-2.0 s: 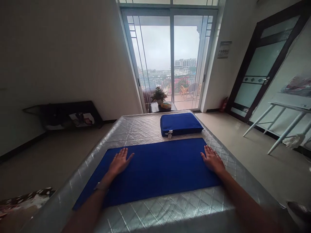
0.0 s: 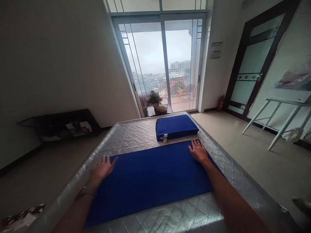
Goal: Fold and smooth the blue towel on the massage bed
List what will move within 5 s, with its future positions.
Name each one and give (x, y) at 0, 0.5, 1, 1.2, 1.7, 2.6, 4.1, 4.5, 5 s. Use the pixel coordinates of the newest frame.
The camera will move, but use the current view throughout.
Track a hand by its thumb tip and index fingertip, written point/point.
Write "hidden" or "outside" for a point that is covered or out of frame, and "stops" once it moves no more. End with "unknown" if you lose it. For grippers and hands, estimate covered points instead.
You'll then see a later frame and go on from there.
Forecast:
left hand: (118, 158)/(109, 156) (144, 156)/(141, 150) (117, 159)/(111, 155) (117, 159)/(111, 155) (116, 159)/(111, 155) (144, 150)/(144, 146) (114, 159)/(110, 156) (114, 158)/(110, 156) (127, 153)/(123, 150)
right hand: (189, 146)/(193, 141) (189, 146)/(192, 141) (190, 147)/(193, 140) (190, 146)/(193, 140) (149, 156)/(152, 149) (191, 146)/(194, 140) (152, 155)/(155, 148) (190, 145)/(193, 139) (191, 145)/(194, 139)

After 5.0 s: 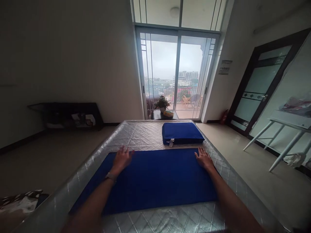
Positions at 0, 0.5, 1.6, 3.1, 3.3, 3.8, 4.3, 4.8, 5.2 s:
left hand: (135, 151)/(130, 148) (149, 157)/(146, 151) (120, 155)/(116, 151) (151, 156)/(147, 150) (128, 155)/(122, 150) (122, 155)/(116, 151) (121, 155)/(116, 151) (121, 156)/(116, 151) (133, 151)/(127, 147)
right hand: (196, 153)/(199, 148) (196, 153)/(199, 148) (157, 156)/(161, 150) (195, 154)/(198, 148) unknown

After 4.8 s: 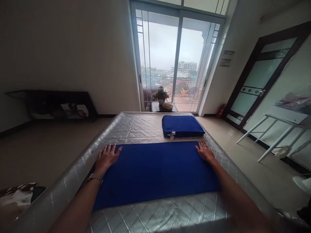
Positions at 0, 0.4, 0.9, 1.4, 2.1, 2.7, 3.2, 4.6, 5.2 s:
left hand: (121, 149)/(114, 144) (133, 144)/(126, 140) (149, 147)/(144, 142) (122, 149)/(116, 144) (121, 149)/(116, 144) (120, 149)/(114, 144) (167, 152)/(161, 145) (116, 155)/(108, 150) (125, 150)/(116, 146)

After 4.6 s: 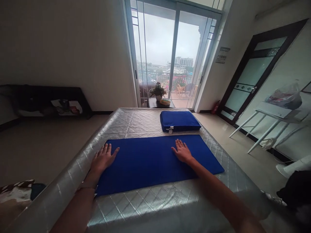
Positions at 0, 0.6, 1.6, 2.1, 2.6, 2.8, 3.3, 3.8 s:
left hand: (118, 149)/(109, 144) (126, 143)/(117, 140) unknown
right hand: (173, 147)/(177, 141) (197, 146)/(201, 141) (193, 145)/(194, 139) (172, 155)/(174, 147) (196, 152)/(199, 146) (197, 153)/(200, 146) (197, 153)/(199, 145) (187, 154)/(189, 147)

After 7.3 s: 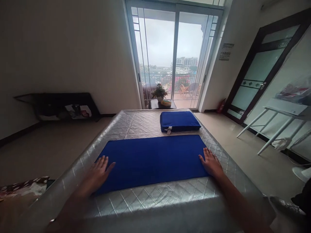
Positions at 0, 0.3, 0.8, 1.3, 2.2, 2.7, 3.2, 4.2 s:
right hand: (200, 156)/(204, 149) (200, 156)/(204, 149) (201, 156)/(204, 149) (201, 156)/(204, 149) (182, 154)/(183, 147) (175, 156)/(179, 148) (200, 154)/(203, 148) (201, 155)/(204, 148)

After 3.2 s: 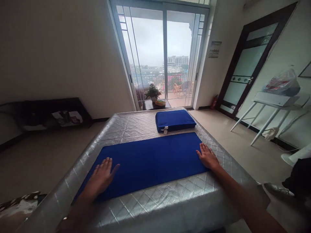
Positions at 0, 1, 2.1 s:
left hand: (118, 167)/(111, 160) (112, 153)/(103, 150) (112, 154)/(104, 150)
right hand: (197, 151)/(200, 144) (198, 151)/(201, 145) (191, 138)/(194, 133)

